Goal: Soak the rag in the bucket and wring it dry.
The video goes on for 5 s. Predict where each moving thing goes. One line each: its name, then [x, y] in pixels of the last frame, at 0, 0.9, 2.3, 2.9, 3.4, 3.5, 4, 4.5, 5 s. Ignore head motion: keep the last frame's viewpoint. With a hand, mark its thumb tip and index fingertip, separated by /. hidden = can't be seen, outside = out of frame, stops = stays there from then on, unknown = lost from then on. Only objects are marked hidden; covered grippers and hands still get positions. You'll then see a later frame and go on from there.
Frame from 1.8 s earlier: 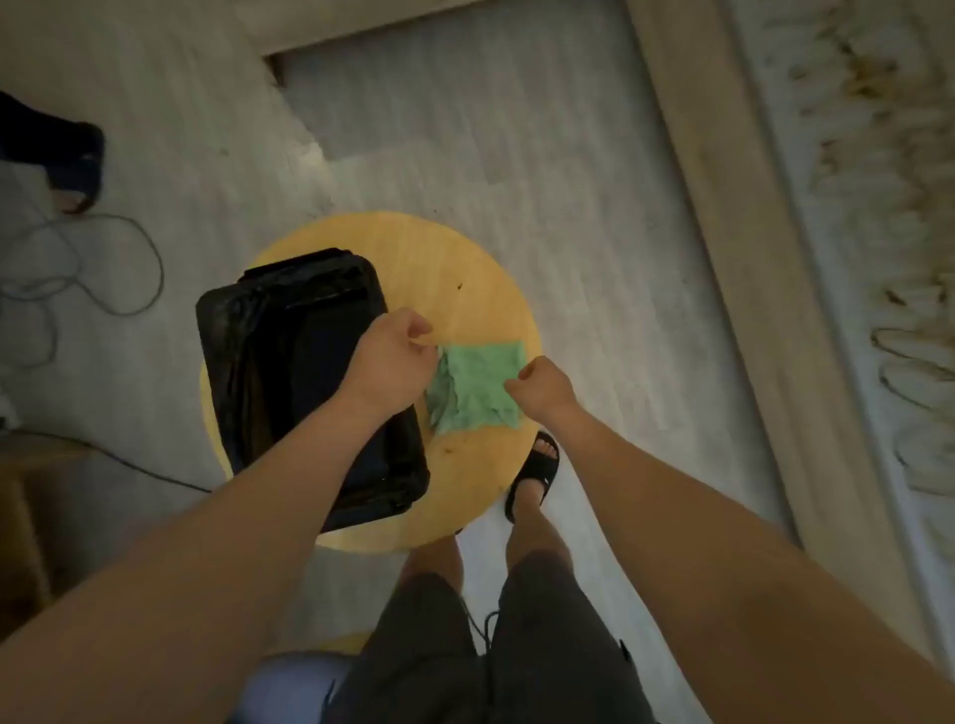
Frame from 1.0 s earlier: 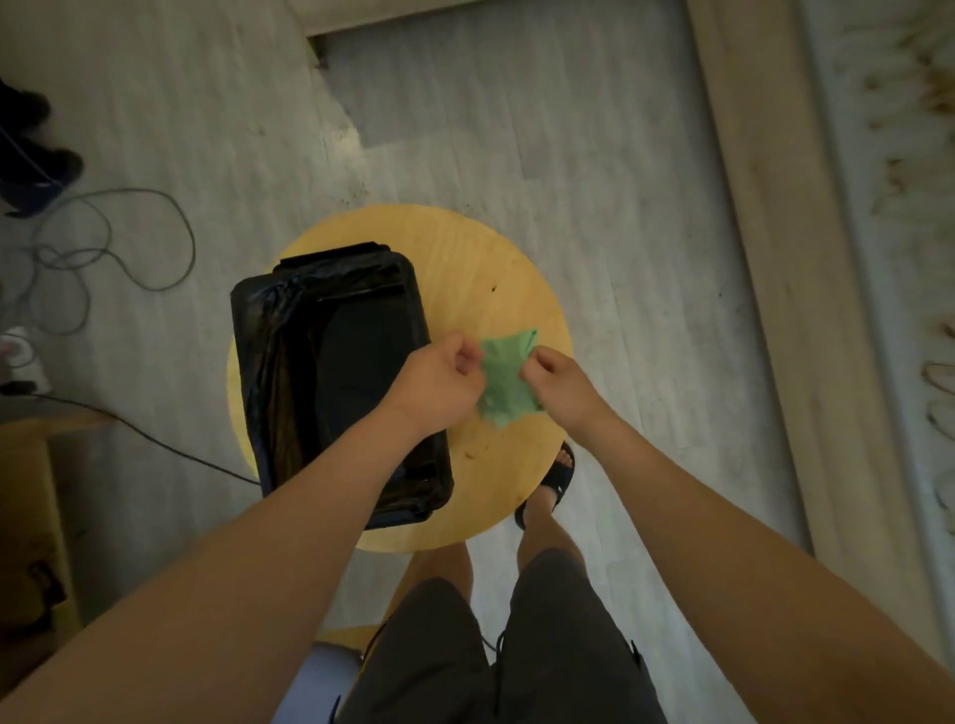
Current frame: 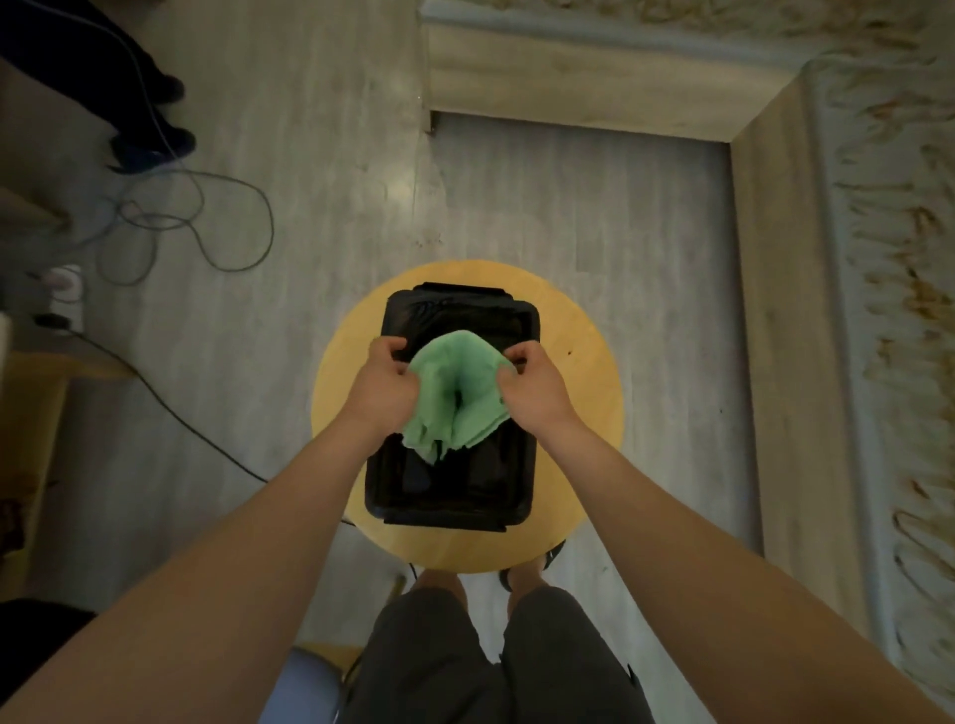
green rag: [455, 388] [439, 408] [445, 398] [454, 392] [437, 398] [433, 394] [440, 382] [439, 403] [431, 403]
left hand: [411, 369]/[406, 345] [429, 387]/[451, 400] [437, 395]/[424, 382] [447, 394]/[459, 397] [432, 388]/[443, 389] [427, 391]/[443, 396] [446, 386]/[452, 386] [427, 385]/[448, 393] [440, 387]/[450, 384]
right hand: [502, 365]/[503, 357] [452, 400]/[449, 393] [458, 376]/[470, 364] [433, 389]/[434, 416] [450, 370]/[474, 359] [447, 381]/[461, 378] [430, 386]/[436, 412] [442, 387]/[444, 406] [436, 378]/[449, 394]

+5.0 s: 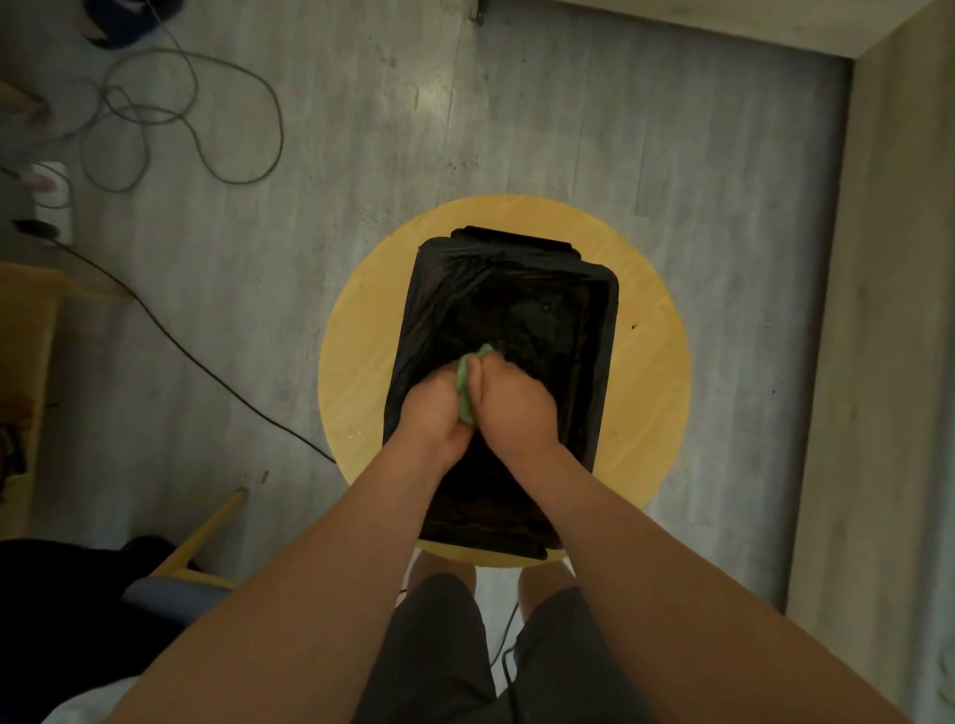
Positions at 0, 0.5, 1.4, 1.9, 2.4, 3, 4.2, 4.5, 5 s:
green rag: [466, 385] [463, 401] [496, 393] [520, 394] [544, 395] [524, 395] [528, 380] [526, 395] [527, 383]
left hand: [480, 369]/[493, 366] [466, 377]/[484, 380] [498, 405]/[498, 388] [510, 433]/[521, 339] [518, 439]/[520, 380] [505, 415]/[493, 419] [505, 391]/[500, 372] [492, 396]/[483, 411] [496, 414]/[528, 329]
right hand: [475, 358]/[488, 376] [464, 377]/[467, 420] [524, 355]/[515, 372] [539, 346]/[539, 356] [533, 419]/[508, 398] [511, 428]/[526, 424] [519, 434]/[543, 424] [525, 399]/[539, 391] [539, 433]/[559, 422]

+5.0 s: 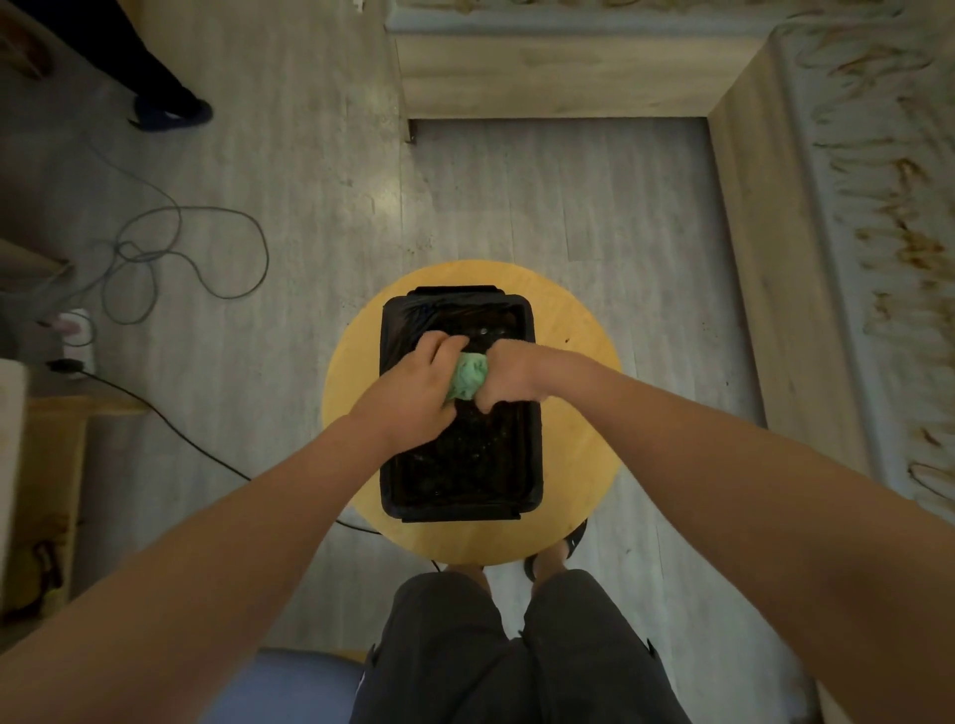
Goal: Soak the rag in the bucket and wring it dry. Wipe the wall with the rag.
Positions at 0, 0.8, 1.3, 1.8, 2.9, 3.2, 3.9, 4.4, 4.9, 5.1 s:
green rag: [467, 376] [465, 391] [455, 382] [458, 378] outside outside outside outside outside outside
left hand: [450, 402]/[460, 339] [444, 404]/[439, 408] [431, 423]/[427, 409] [445, 407]/[439, 395] outside outside outside outside outside outside
right hand: [482, 410]/[495, 399] [473, 384]/[482, 382] [460, 370]/[473, 367] [461, 385]/[462, 349] outside outside outside outside outside outside

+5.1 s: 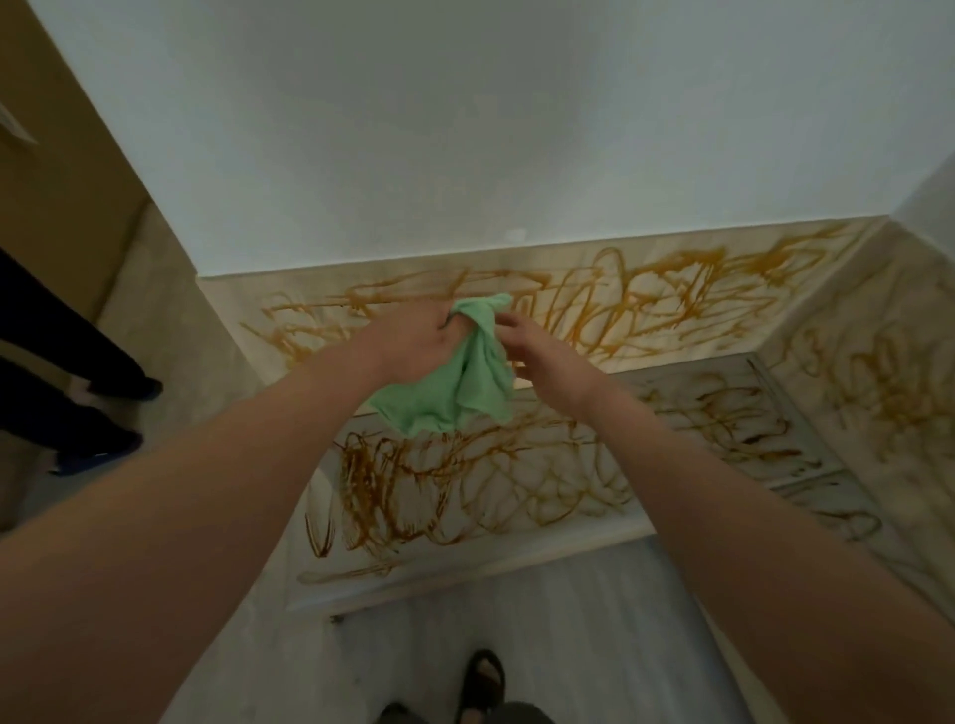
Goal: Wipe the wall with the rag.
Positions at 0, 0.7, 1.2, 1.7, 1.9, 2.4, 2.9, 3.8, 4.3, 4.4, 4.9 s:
green rag: [457, 373] [425, 348] [292, 352] [300, 378] [292, 372] [266, 310] [273, 306] [266, 311] [291, 339] [299, 354] [304, 383]
left hand: [472, 307]/[461, 339] [381, 321]/[368, 335] [254, 335]/[260, 325] [246, 353]/[252, 368] [238, 348]/[247, 349] [220, 292]/[218, 297] [251, 301]/[244, 284] [247, 311]/[237, 300] [281, 337]/[272, 331] [289, 354]/[283, 350] [281, 386]/[286, 376]
right hand: [486, 332]/[474, 321] [475, 290]/[463, 293] [337, 339]/[338, 335] [347, 350]/[348, 354] [343, 346]/[342, 334] [293, 287]/[304, 285] [278, 293]/[284, 278] [272, 316]/[279, 307] [296, 339]/[299, 335] [305, 356]/[307, 353] [320, 386]/[317, 380]

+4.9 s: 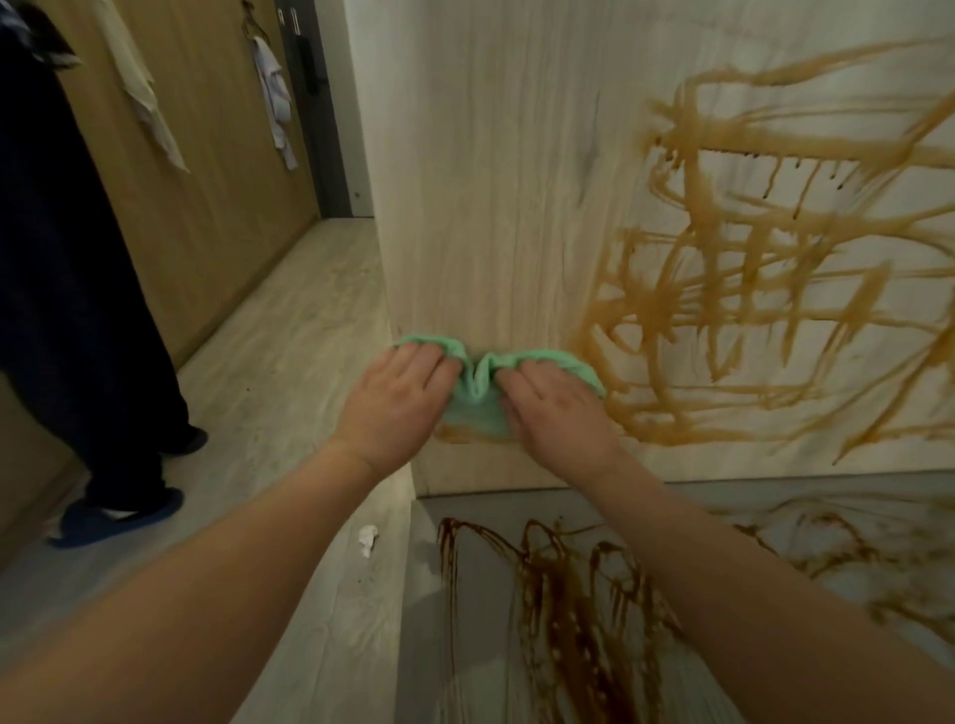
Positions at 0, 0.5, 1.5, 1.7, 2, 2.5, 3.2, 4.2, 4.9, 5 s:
green rag: [482, 385] [479, 459] [711, 50] [729, 39] [687, 239] [586, 421] [601, 341] [784, 133] [902, 191] [841, 258]
left hand: [438, 383]/[448, 365] [448, 471]/[445, 477] [658, 68]/[671, 6] [663, 73]/outside [648, 243]/[661, 216] [569, 423]/[569, 416] [604, 316]/[616, 287] [722, 105]/[764, 61] [905, 167]/[904, 142] [840, 244]/[841, 225]
right hand: [510, 398]/[507, 382] [490, 487]/[485, 483] [760, 71]/[765, 18] [760, 62]/[764, 24] [683, 264]/[698, 260] [594, 440]/[607, 426] [605, 353]/[617, 347] [794, 138]/[842, 97] [929, 190]/[941, 154] [849, 272]/[860, 241]

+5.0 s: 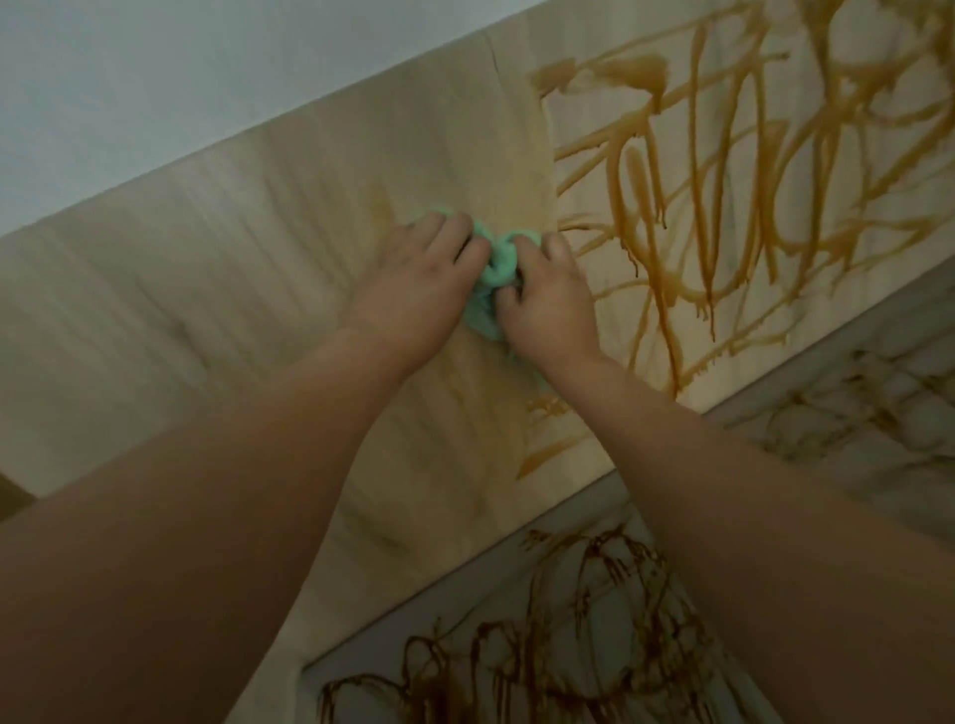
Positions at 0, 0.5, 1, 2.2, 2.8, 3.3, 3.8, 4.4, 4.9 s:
green rag: [491, 278] [491, 319] [462, 360] [554, 422] [550, 409] [579, 397] [645, 402] [621, 242] [650, 144]
left hand: [466, 274]/[467, 255] [461, 303]/[462, 280] [434, 355]/[435, 333] [519, 414]/[529, 396] [503, 403]/[539, 365] [484, 386]/[501, 360] [509, 191]/[462, 55] [500, 195]/[463, 25] [476, 162]/[454, 36]
right hand: [507, 284]/[509, 251] [501, 329]/[524, 304] [470, 377]/[478, 345] [573, 420]/[588, 406] [555, 395]/[573, 376] [558, 392]/[615, 383] [619, 369]/[688, 384] [548, 267]/[633, 180] [571, 167]/[659, 70]

